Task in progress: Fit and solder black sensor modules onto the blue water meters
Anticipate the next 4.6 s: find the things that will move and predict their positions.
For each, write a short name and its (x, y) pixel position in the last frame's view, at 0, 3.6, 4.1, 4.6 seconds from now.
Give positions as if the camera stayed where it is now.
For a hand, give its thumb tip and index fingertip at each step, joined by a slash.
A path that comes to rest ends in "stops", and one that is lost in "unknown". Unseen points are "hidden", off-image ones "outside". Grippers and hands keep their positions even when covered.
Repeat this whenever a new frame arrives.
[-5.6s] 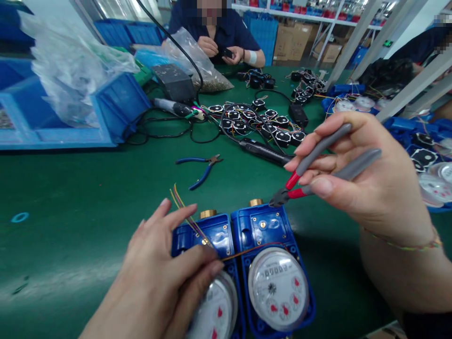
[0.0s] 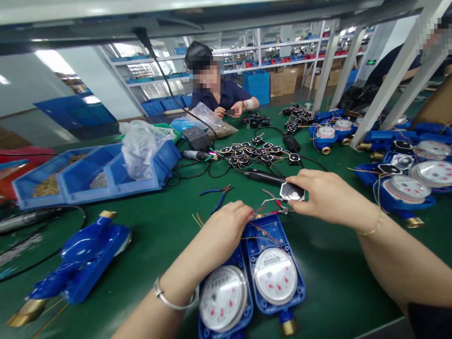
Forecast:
black sensor module: (292, 191) (245, 243) stops
right hand: (293, 198)/(286, 183) (279, 244)/(267, 229) (277, 244)/(264, 232) (277, 244)/(266, 229)

